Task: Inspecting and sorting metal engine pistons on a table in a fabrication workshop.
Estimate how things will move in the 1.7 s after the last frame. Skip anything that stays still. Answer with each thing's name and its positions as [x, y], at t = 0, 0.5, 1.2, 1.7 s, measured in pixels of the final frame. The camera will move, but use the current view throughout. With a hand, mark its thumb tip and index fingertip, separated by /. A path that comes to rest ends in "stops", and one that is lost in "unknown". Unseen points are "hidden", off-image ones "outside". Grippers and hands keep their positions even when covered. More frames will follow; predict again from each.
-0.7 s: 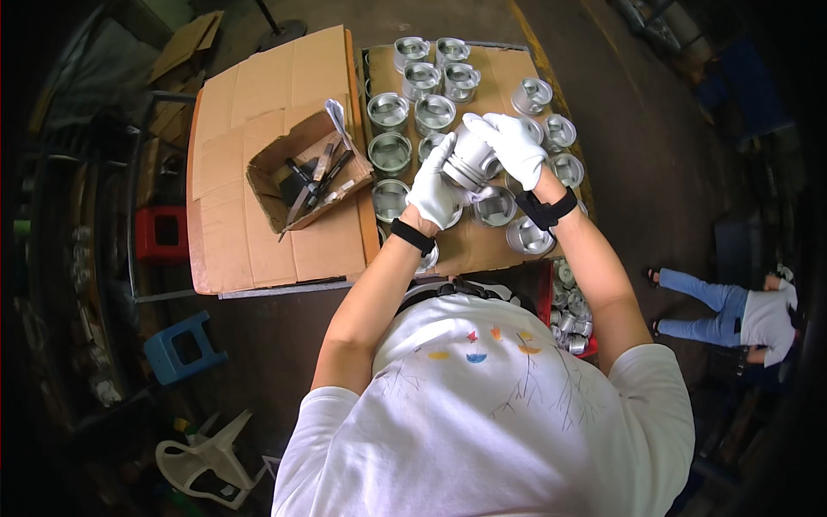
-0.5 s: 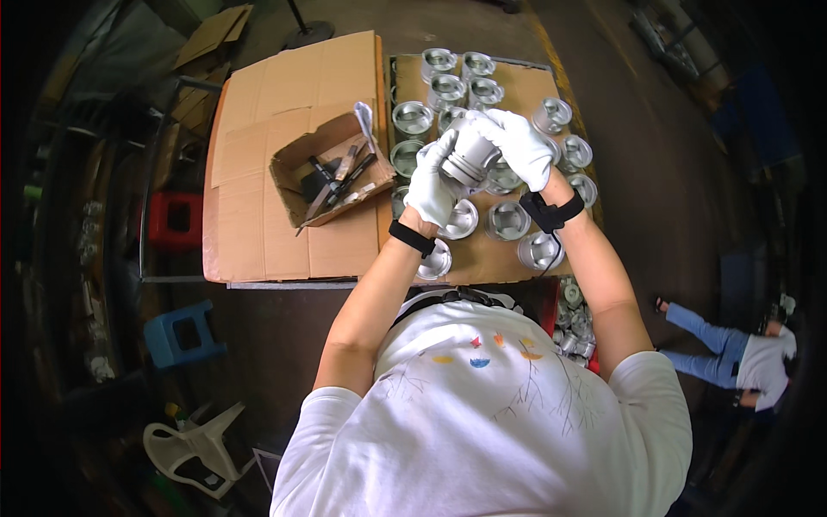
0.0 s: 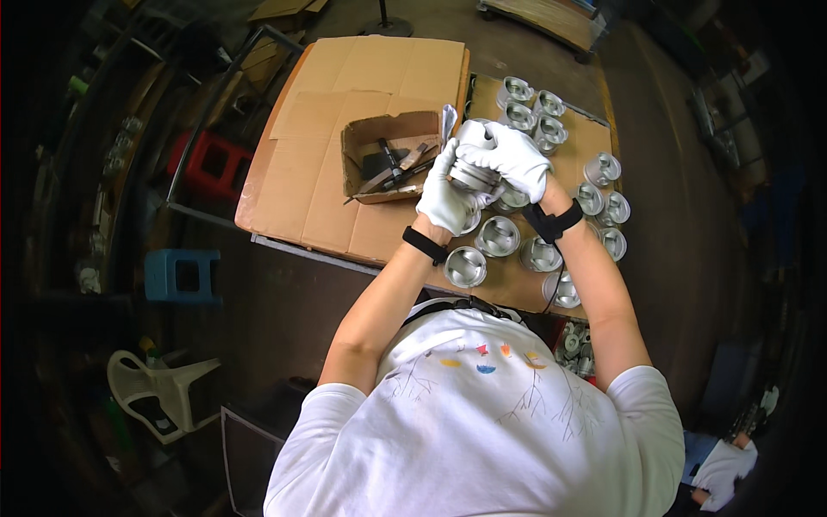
silver metal engine piston: [476, 158] [488, 168] [493, 183] [329, 193]
left hand: [450, 142]/[480, 143] [465, 149]/[492, 149] [468, 160]/[497, 163] [291, 192]/[328, 179]
right hand: [470, 151]/[474, 136] [482, 172]/[483, 152] [492, 156]/[489, 152] [400, 146]/[407, 147]

